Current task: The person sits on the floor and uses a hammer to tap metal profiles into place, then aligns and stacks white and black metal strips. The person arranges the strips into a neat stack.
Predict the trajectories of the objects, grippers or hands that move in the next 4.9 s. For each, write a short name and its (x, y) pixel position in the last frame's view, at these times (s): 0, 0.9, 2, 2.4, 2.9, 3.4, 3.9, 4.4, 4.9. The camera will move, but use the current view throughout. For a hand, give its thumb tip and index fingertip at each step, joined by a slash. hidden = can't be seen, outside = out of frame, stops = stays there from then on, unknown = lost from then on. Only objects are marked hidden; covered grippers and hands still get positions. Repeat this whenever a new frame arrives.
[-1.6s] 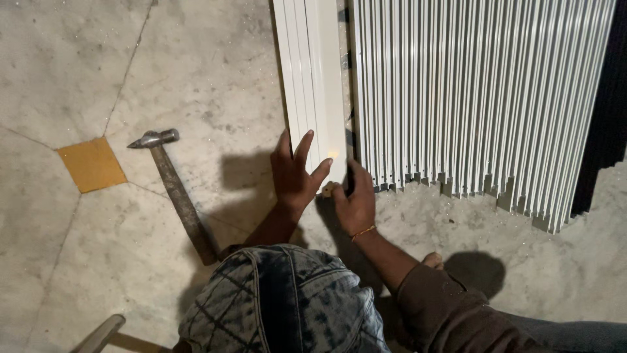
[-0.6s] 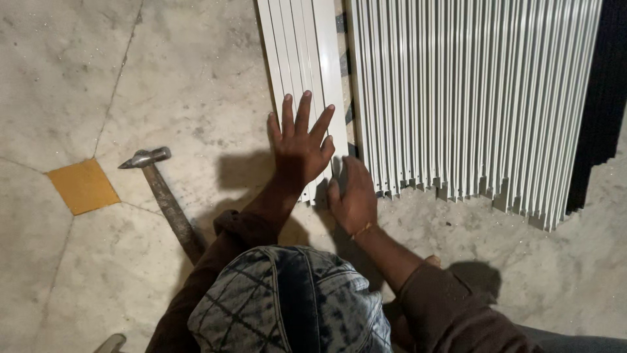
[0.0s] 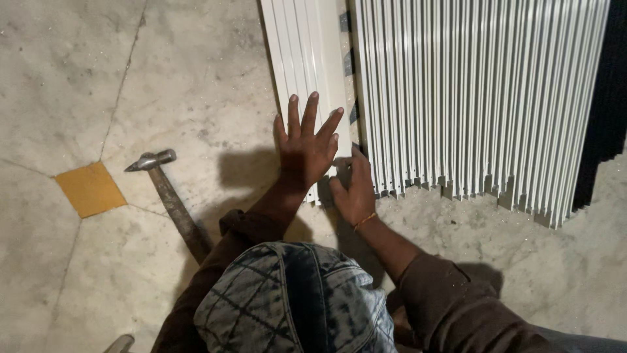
white metal strip: (364, 88) (347, 86) (340, 92) hidden hidden hidden hidden hidden hidden
white metal strip: hidden (378, 86) (359, 89) (353, 85) (348, 90) hidden hidden hidden hidden
white metal strip: hidden hidden hidden (385, 83) (384, 86) (364, 92) (361, 86) (356, 85) hidden
white metal strip: hidden hidden hidden hidden hidden hidden (391, 83) (391, 83) (374, 83)
left hand: (335, 137)/(340, 110) (344, 143)/(341, 112) (348, 146)/(349, 120) (346, 146)/(350, 119) (349, 154)/(360, 127) (351, 155)/(361, 127) (348, 153)/(362, 125) (351, 161)/(369, 134) (351, 160)/(369, 134)
right hand: (334, 179)/(341, 160) (345, 169)/(365, 143) (350, 181)/(367, 155) (351, 159)/(372, 147) (351, 181)/(367, 161) (353, 157)/(379, 142) (353, 178)/(372, 151) (359, 183)/(376, 157) (359, 156)/(384, 143)

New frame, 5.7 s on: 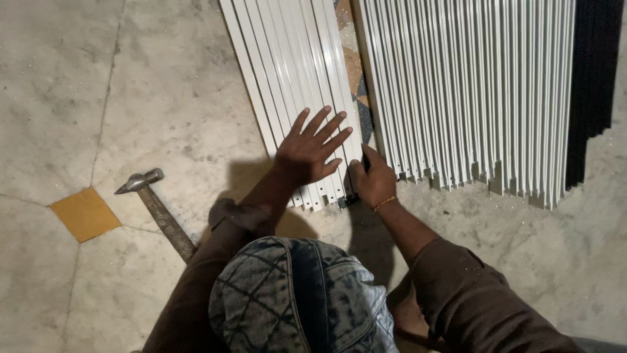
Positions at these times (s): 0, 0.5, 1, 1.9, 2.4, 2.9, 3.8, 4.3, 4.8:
white metal strip: (375, 86) (375, 86) (354, 86) (349, 79) hidden hidden hidden hidden hidden
white metal strip: hidden hidden (381, 84) (367, 78) (361, 80) (356, 78) hidden hidden hidden
white metal strip: hidden hidden hidden hidden (390, 77) (390, 77) (367, 75) (363, 76) hidden
white metal strip: hidden hidden hidden hidden hidden hidden (397, 76) (397, 76) (370, 76)
left hand: (338, 161)/(349, 129) (350, 153)/(357, 124) (349, 154)/(357, 120) (353, 156)/(364, 122) (352, 155)/(362, 122) (355, 153)/(366, 120) (356, 152)/(367, 119) (362, 144)/(375, 112) (361, 144)/(375, 113)
right hand: (357, 163)/(363, 145) (358, 168)/(369, 142) (362, 149)/(374, 133) (358, 168)/(370, 152) (366, 150)/(383, 142) (364, 159)/(378, 144) (369, 146)/(382, 136) (362, 157)/(389, 133) (369, 136)/(392, 128)

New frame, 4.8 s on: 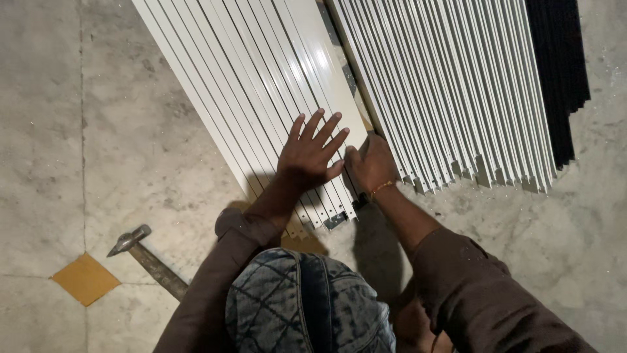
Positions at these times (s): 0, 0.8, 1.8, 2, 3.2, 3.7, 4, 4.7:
white metal strip: (366, 86) (364, 84) (338, 93) (336, 89) hidden hidden hidden hidden
white metal strip: hidden hidden (373, 90) (363, 84) (339, 92) hidden hidden hidden
white metal strip: hidden hidden hidden hidden (384, 94) (384, 94) (367, 93) (357, 91)
left hand: (340, 160)/(346, 129) (343, 152)/(349, 123) (349, 152)/(359, 120) (348, 152)/(357, 121) (347, 153)/(357, 119) (347, 153)/(365, 122) (342, 154)/(360, 120) (367, 143)/(363, 105)
right hand: (350, 148)/(373, 135) (348, 172)/(369, 146) (357, 165)/(369, 150) (352, 180)/(371, 159) (375, 155)/(381, 147) (383, 171)/(389, 153) (387, 181)/(391, 168) (384, 154)/(387, 147)

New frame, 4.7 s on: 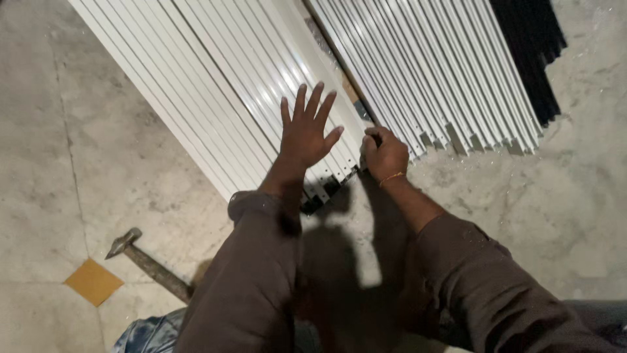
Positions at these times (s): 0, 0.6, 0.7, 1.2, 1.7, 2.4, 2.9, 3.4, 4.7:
white metal strip: (355, 78) (355, 78) (338, 65) (334, 75) (326, 71) hidden hidden hidden hidden
white metal strip: hidden hidden hidden hidden (358, 68) (345, 72) (337, 72) hidden hidden
white metal strip: hidden hidden hidden hidden hidden hidden (372, 66) (360, 74) (349, 72)
left hand: (343, 129)/(333, 91) (350, 125)/(338, 89) (350, 125)/(337, 89) (349, 125)/(338, 90) (357, 124)/(348, 90) (359, 127)/(350, 91) (358, 127)/(365, 98) (360, 127)/(365, 99) (366, 127)/(372, 99)
right hand: (365, 138)/(368, 130) (353, 164)/(375, 136) (350, 171)/(369, 144) (361, 141)/(380, 131) (366, 150)/(370, 138) (373, 139)/(390, 130) (377, 149)/(386, 134) (383, 140)/(398, 123) (379, 147)/(394, 125)

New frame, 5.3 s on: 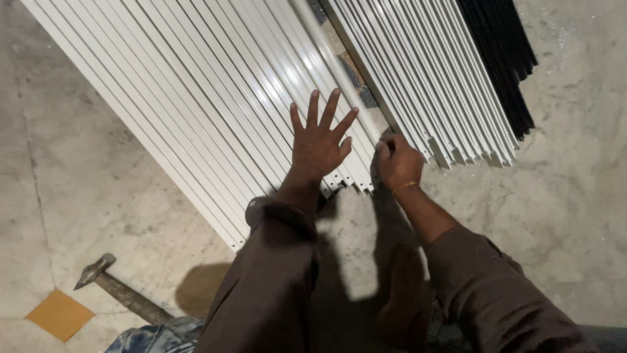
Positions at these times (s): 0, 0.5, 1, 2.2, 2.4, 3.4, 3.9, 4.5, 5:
white metal strip: (373, 78) (361, 81) (356, 85) hidden hidden hidden hidden hidden hidden
white metal strip: hidden hidden (383, 80) (364, 86) (355, 85) (321, 63) (321, 63) (313, 52) hidden
left hand: (351, 139)/(358, 109) (349, 140)/(359, 110) (349, 141)/(358, 110) (372, 148)/(379, 114) (372, 148)/(383, 115) (354, 161)/(352, 128) (380, 130)/(363, 130) (381, 125)/(359, 123) (373, 136)/(356, 131)
right hand: (380, 143)/(385, 139) (378, 153)/(391, 135) (387, 142)/(399, 138) (391, 140)/(404, 136) (393, 137)/(398, 128) (402, 187)/(392, 163) (395, 173)/(394, 147) (382, 164)/(376, 159) (399, 160)/(393, 160)

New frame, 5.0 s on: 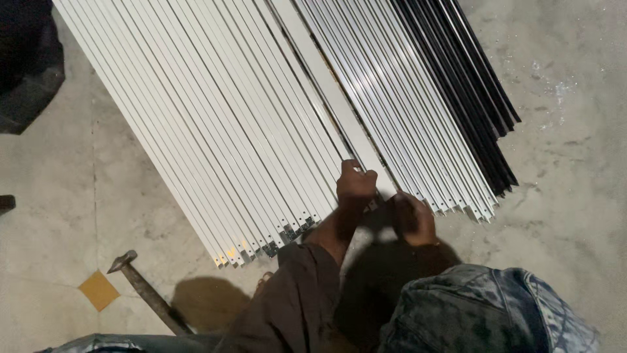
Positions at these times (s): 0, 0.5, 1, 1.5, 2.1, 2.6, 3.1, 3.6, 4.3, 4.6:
white metal strip: (337, 100) (324, 99) (328, 112) hidden hidden hidden hidden hidden hidden hidden
white metal strip: hidden hidden (357, 109) (342, 111) (339, 108) (337, 114) hidden hidden hidden hidden
white metal strip: hidden hidden hidden hidden hidden (367, 112) (347, 107) (347, 106) stops
left hand: (371, 172)/(357, 166) (362, 175)/(358, 153) (355, 191)/(360, 158) (356, 197)/(359, 160) (358, 197)/(364, 158) (354, 199)/(369, 166) (355, 197)/(369, 164) (354, 199)/(368, 164) (353, 192)/(374, 163) (346, 199)/(375, 165)
right hand: (393, 199)/(391, 197) (372, 193)/(375, 178) (395, 216)/(403, 194) (392, 220)/(395, 197) (379, 215)/(386, 189) (385, 209)/(395, 187) (400, 214)/(411, 197) (383, 206)/(398, 182) (383, 206)/(386, 180) (385, 199)/(386, 171)

